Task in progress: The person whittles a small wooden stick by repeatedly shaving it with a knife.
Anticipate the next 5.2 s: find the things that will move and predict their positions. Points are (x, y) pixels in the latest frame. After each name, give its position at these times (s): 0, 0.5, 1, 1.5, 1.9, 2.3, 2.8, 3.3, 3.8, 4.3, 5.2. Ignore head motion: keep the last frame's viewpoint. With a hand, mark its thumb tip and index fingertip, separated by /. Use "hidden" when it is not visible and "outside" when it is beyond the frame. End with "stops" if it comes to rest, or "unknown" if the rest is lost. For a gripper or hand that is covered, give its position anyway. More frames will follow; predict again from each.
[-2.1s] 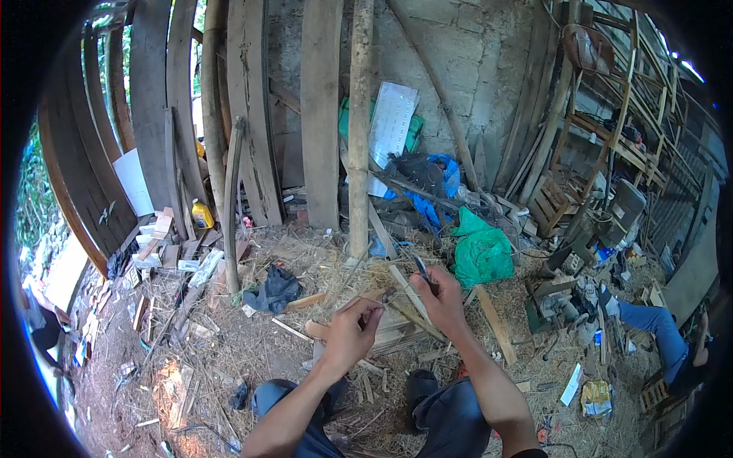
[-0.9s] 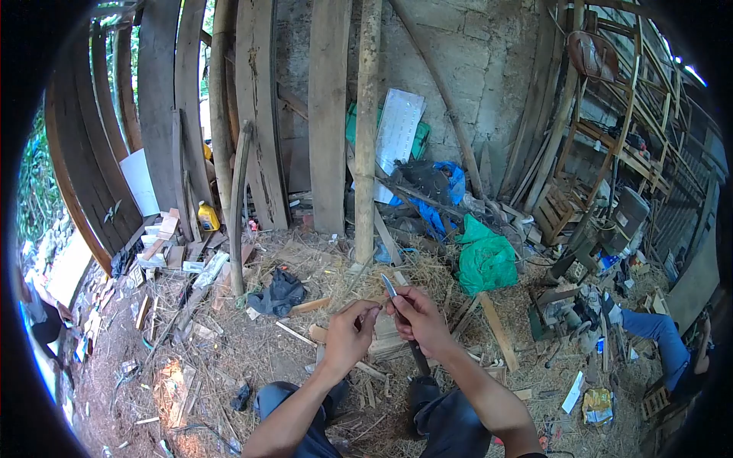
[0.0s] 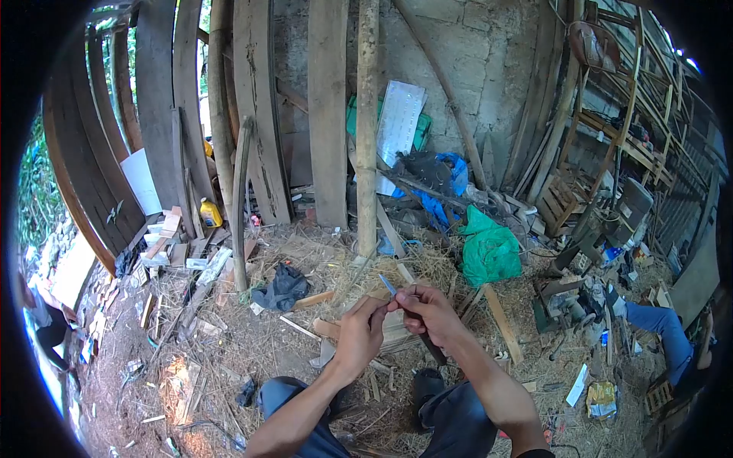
knife with dark handle: (410, 311) (416, 300) (419, 299) (458, 277) (404, 291) (399, 298) (443, 285) (417, 298) (407, 309) (449, 290) (414, 301)
thin wooden stick: (387, 305) (389, 304) (383, 307) (377, 304) (363, 292) (342, 284) (378, 324) (378, 295) (381, 299) (388, 311) (392, 302)
left hand: (383, 312)/(386, 306) (387, 313)/(387, 309) (384, 315)/(384, 311) (375, 314)/(375, 309) (360, 282)/(361, 279) (337, 274)/(337, 271) (374, 327)/(379, 317) (377, 295)/(380, 289) (380, 302)/(383, 299) (385, 312)/(391, 314) (388, 308)/(390, 305)
right hand: (404, 292)/(398, 296) (409, 291)/(405, 295) (416, 289)/(412, 295) (452, 266)/(447, 271) (390, 297)/(394, 294) (392, 304)/(394, 298) (432, 280)/(433, 278) (413, 281)/(406, 275) (398, 290)/(390, 291) (441, 264)/(432, 267) (406, 289)/(402, 296)

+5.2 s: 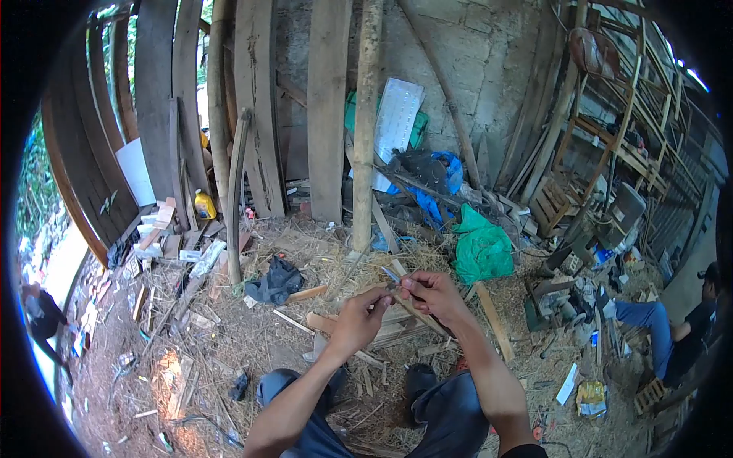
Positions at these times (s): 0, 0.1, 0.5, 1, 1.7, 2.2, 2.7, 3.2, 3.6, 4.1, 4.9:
knife with dark handle: (413, 294) (413, 292) (397, 299) (436, 292) (404, 296) (416, 295) (424, 288) (412, 292) (442, 279) (431, 291) (405, 300)
thin wooden stick: (392, 294) (390, 294) (378, 297) (378, 297) (378, 291) (392, 293) (388, 296) (379, 295) (375, 305) (381, 301) (378, 298)
left hand: (388, 300)/(390, 298) (388, 299)/(390, 295) (380, 298)/(382, 295) (375, 302)/(379, 300) (376, 294)/(380, 299) (389, 293)/(390, 295) (383, 301)/(385, 300) (374, 302)/(377, 300) (370, 307)/(372, 308) (378, 306)/(384, 309) (374, 303)/(375, 305)
right hand: (406, 282)/(402, 289) (406, 281)/(402, 287) (399, 282)/(395, 286) (425, 265)/(418, 272) (404, 281)/(397, 275) (412, 275)/(406, 282) (416, 270)/(412, 278) (403, 276)/(399, 284) (439, 260)/(435, 262) (422, 267)/(418, 270) (397, 285)/(391, 290)

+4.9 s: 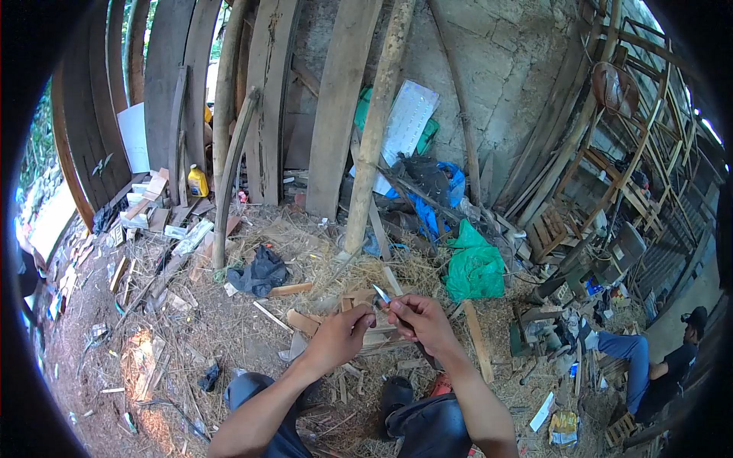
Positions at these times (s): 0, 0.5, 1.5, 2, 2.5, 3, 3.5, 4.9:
knife with dark handle: (402, 319) (402, 321) (437, 292) (456, 289) (420, 306) (405, 300) (400, 308) (424, 300)
thin wooden stick: (373, 314) (376, 315) (342, 304) (376, 332) (397, 310) (380, 309) (374, 312) (382, 312)
left hand: (369, 319)/(369, 321) (370, 323)/(372, 321) (349, 301)/(354, 308) (380, 337)/(379, 334) (395, 321)/(399, 315) (380, 320)/(391, 298) (378, 312)/(389, 306) (381, 318)/(393, 300)
right hand: (396, 303)/(388, 307) (401, 303)/(393, 306) (426, 288)/(428, 289) (449, 272)/(440, 272) (410, 298)/(403, 294) (407, 308)/(403, 297) (402, 312)/(397, 296) (412, 298)/(417, 294)

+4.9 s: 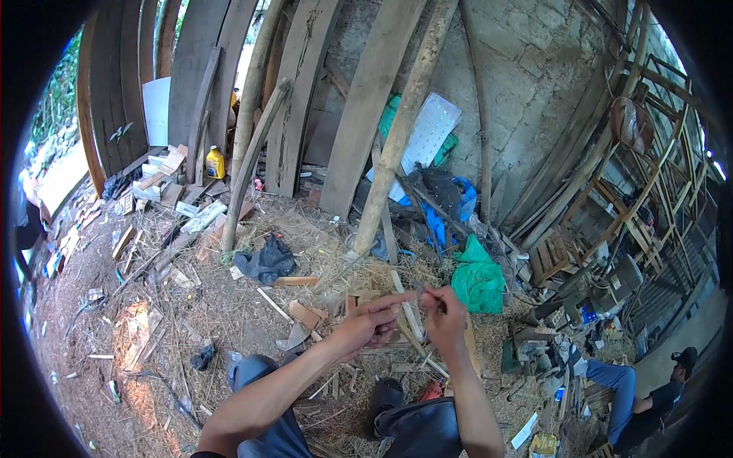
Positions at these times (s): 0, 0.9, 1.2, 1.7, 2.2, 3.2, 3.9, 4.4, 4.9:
knife with dark handle: (436, 300) (427, 298) (470, 292) (448, 294) (445, 300) (427, 294) (461, 294) (462, 294) (411, 298)
thin wooden stick: (397, 307) (400, 304) (403, 311) (358, 352) (362, 345) (386, 308) (392, 312) (390, 308) (369, 327)
left hand: (396, 312)/(408, 297) (397, 308)/(407, 290) (402, 317)/(416, 297) (400, 309)/(413, 292) (403, 314)/(417, 297) (399, 304)/(410, 296) (403, 309)/(415, 308) (397, 309)/(402, 311) (395, 301)/(398, 305)
right hand: (426, 297)/(431, 294) (424, 298)/(428, 296) (459, 282)/(459, 283) (439, 288)/(442, 286) (436, 292)/(441, 290) (425, 297)/(428, 293) (448, 286)/(452, 286) (448, 288)/(451, 288) (413, 300)/(414, 294)

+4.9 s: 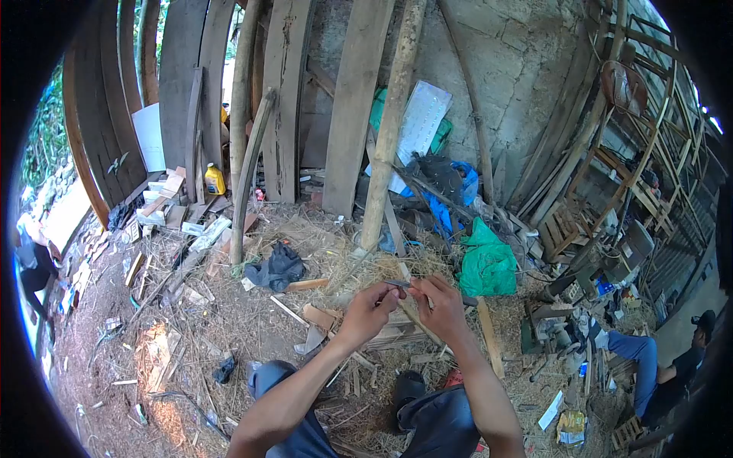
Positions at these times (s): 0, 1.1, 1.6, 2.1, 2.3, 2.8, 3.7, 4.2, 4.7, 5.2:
knife with dark handle: (413, 290) (410, 290) (412, 291) (461, 273) (450, 283) (416, 290) (457, 279) (449, 283) (425, 282) (404, 293)
thin wooden stick: (374, 323) (366, 333) (369, 331) (375, 341) (368, 330) (372, 332) (372, 337) (365, 337) (393, 306) (390, 300)
right hand: (415, 291)/(416, 285) (418, 288)/(421, 285) (422, 291)/(423, 286) (451, 272)/(456, 272) (446, 281)/(449, 281) (426, 288)/(429, 284) (447, 277)/(449, 276) (442, 273)/(440, 279) (425, 286)/(421, 287) (413, 293)/(411, 294)

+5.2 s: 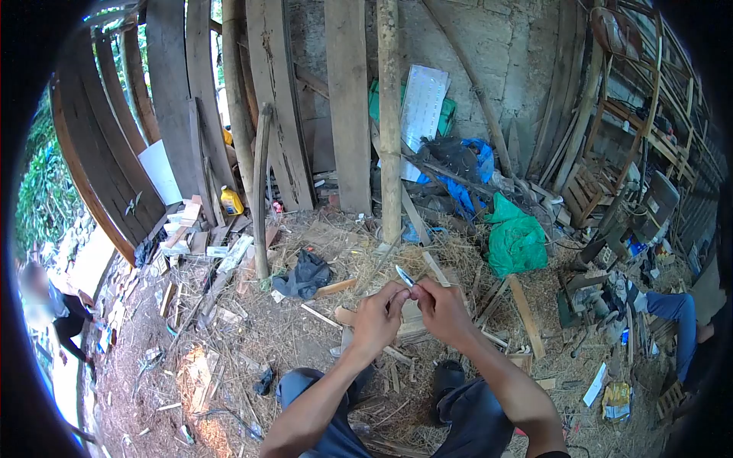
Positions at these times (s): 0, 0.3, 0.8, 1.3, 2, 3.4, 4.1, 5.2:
knife with dark handle: (416, 287) (418, 281) (444, 269) (438, 273) (436, 270) (416, 285) (405, 296) (406, 279)
thin wooden stick: (401, 297) (399, 294) (411, 290) (412, 294) (404, 297) (396, 296) (386, 287) (398, 293)
left hand: (408, 294)/(407, 293) (405, 293)/(403, 291) (408, 295)/(407, 291) (412, 295)/(415, 294) (408, 295)/(410, 298) (400, 295)/(401, 295) (390, 282)/(391, 294) (398, 292)/(401, 291)
right hand: (425, 286)/(423, 287) (422, 283)/(420, 284) (448, 264)/(442, 276) (439, 272)/(436, 280) (439, 271)/(436, 281) (426, 283)/(422, 290) (405, 304)/(404, 308) (422, 284)/(423, 291)

